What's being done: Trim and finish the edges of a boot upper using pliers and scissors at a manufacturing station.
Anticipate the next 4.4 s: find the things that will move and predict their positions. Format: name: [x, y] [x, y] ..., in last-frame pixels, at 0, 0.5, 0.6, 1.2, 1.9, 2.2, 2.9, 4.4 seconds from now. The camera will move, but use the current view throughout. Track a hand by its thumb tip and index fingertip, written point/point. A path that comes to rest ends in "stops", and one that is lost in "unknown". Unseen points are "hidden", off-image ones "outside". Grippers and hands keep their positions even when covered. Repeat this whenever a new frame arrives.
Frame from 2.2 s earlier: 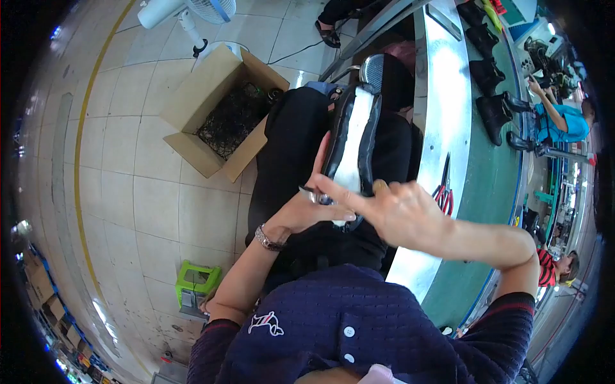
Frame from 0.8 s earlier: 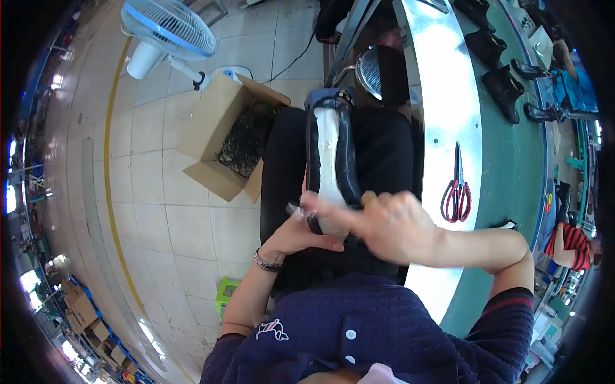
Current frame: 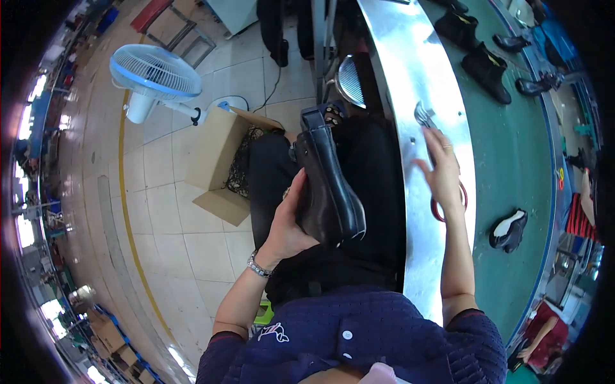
black ankle boot with white insole: [329, 187] [421, 166] [460, 161] [510, 207] stops
black ankle boot with white insole: [486, 72] [486, 72] [486, 72] [486, 72] [509, 97] [425, 182] [278, 185] [304, 189]
green-handled lasting pliers: [428, 123] [449, 136] [449, 136] [449, 136] [449, 136] [449, 136] [431, 129] [304, 153]
left hand: [333, 236]/[300, 165] [408, 243]/[397, 149] [417, 240]/[417, 157] [383, 216]/[384, 183] [369, 207]/[370, 169] [387, 232]/[399, 142] [275, 230]/[271, 202] [281, 142]/[278, 132]
right hand: [417, 163]/[423, 129] [403, 234]/[411, 193] [443, 213]/[448, 191] [482, 98]/[492, 92] [535, 89]/[532, 98] [475, 113]/[467, 128] [432, 147]/[441, 128] [322, 165]/[317, 141]

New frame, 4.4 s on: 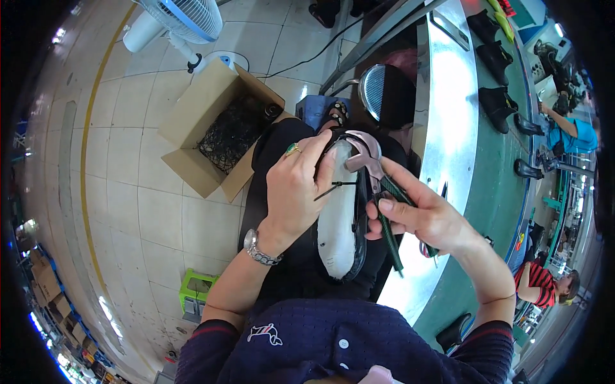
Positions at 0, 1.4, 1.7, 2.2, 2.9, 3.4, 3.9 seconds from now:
green-handled lasting pliers: [379, 187] [399, 128] [403, 136] [451, 160] [439, 180] stops
red-handled scissors: [437, 216] [437, 216] [437, 216] [437, 216] [436, 241] [374, 261] [366, 255]
thin black tie cord: [338, 185] [342, 180] [338, 180] [325, 178] [327, 178] [339, 179] hidden
left hand: [331, 148]/[329, 135] [315, 161]/[335, 142] [319, 156]/[330, 144] [318, 150]/[341, 132] [321, 174]/[324, 140] [328, 182]/[327, 180] [299, 213]/[301, 215]
right hand: [382, 200]/[368, 162] [388, 174]/[383, 116] [382, 171]/[391, 105] [433, 167]/[451, 150] [420, 268]/[417, 252] [400, 269]/[348, 282] [372, 258]/[346, 279]

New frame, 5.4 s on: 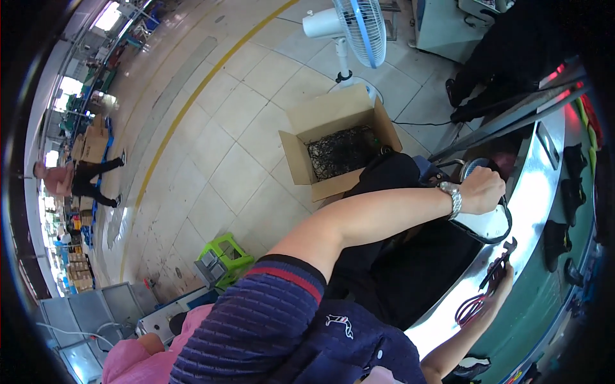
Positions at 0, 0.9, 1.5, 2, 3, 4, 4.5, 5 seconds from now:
black ankle boot with white insole: [478, 213] [463, 229] [460, 224] [462, 223] [469, 222] [463, 238] [462, 217] [464, 228]
green-handled lasting pliers: [501, 264] [486, 255] [496, 241] [512, 246] [495, 226] [469, 273] [491, 230] [483, 233]
left hand: [499, 198]/[491, 197] [454, 247]/[488, 218] [453, 243]/[482, 225] [452, 242]/[480, 222] [455, 232]/[479, 213] [442, 246]/[471, 221] [449, 230]/[473, 210] [451, 235]/[469, 221]
right hand: [505, 264]/[504, 255] [472, 273]/[492, 249] [491, 257]/[505, 235] [495, 252]/[513, 233] [483, 244]/[503, 222] [459, 279]/[467, 260] [480, 252]/[501, 219] [474, 254]/[497, 225]

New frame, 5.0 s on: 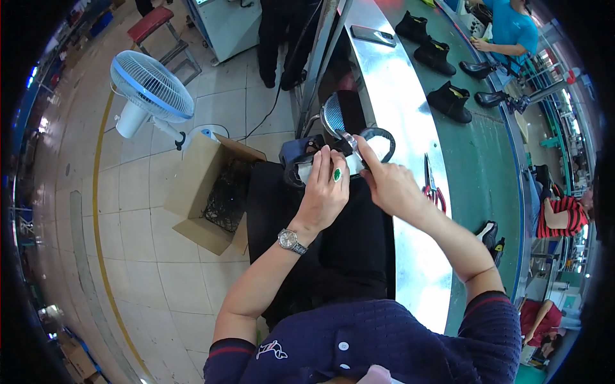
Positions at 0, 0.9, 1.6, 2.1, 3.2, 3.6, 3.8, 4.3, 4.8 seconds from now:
black ankle boot with white insole: [342, 161] [338, 161] [331, 174] [292, 213] [303, 207] [300, 215] [299, 208] stops
green-handled lasting pliers: [356, 150] [331, 149] [351, 139] [321, 213] [310, 217] [275, 167] [283, 174] [286, 184] [290, 191]
left hand: [337, 177]/[337, 154] [315, 186]/[310, 150] [321, 205]/[272, 149] [269, 224]/[270, 226] [290, 200]/[284, 180] [292, 202]/[285, 181] [291, 199]/[286, 180] [298, 206]/[288, 182] [303, 214]/[288, 181]
right hand: [366, 170]/[360, 132] [341, 176]/[336, 135] [362, 157]/[353, 130] [343, 234]/[315, 199] [341, 225]/[298, 203] [315, 173]/[274, 152] [316, 181]/[278, 159] [311, 198]/[276, 172] [321, 201]/[284, 176]

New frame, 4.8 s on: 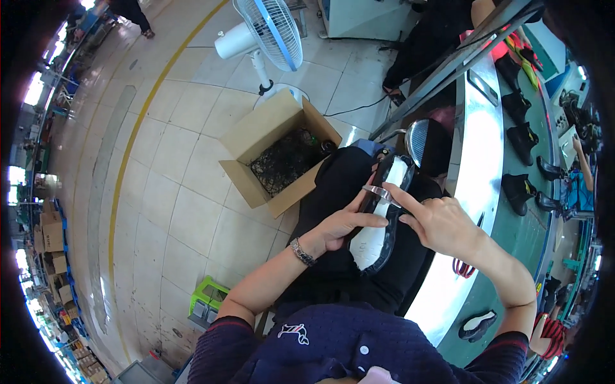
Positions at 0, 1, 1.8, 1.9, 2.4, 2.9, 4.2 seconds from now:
green-handled lasting pliers: [386, 196] [371, 250] [364, 225] [382, 230] [371, 259] [348, 234] [365, 262]
left hand: [385, 221]/[376, 182] [357, 216]/[368, 205] [365, 237]/[369, 210] [341, 215]/[367, 213] [349, 229]/[358, 204] [359, 248]/[364, 219] [338, 220]/[351, 197]
right hand: [406, 218]/[390, 181] [412, 262]/[374, 239] [387, 249]/[373, 206] [392, 257]/[384, 226] [375, 282]/[376, 263] [391, 252]/[353, 216] [380, 289]/[368, 250]

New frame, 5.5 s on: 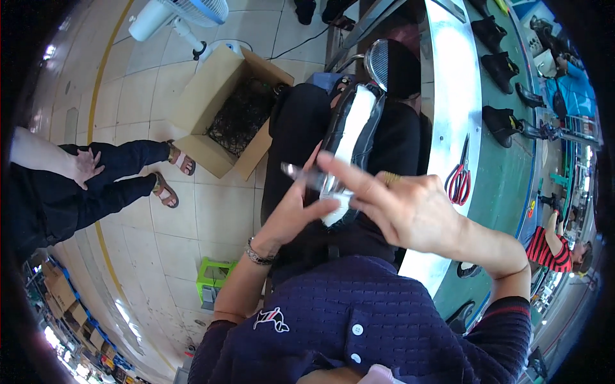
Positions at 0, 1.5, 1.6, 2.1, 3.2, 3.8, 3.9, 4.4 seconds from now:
black ankle boot with white insole: [350, 149] [371, 184] [371, 187] [369, 189] [409, 192] [448, 198] [437, 202] [460, 186]
green-handled lasting pliers: [317, 180] [409, 223] [407, 224] [400, 217] [500, 204] [500, 204] [500, 204] hidden
left hand: [343, 210]/[321, 153] [379, 187]/[365, 144] [391, 177]/[369, 148] [382, 164]/[373, 146] [450, 74]/[439, 199] [541, 189]/[446, 253] [536, 186]/[441, 250] [456, 68]/[464, 116]
right hand: [370, 200]/[330, 161] [401, 223]/[388, 240] [397, 225]/[391, 251] [389, 232]/[403, 245] [435, 195]/[411, 160] [435, 168]/[423, 144] [424, 161]/[411, 143] [433, 201]/[417, 195]

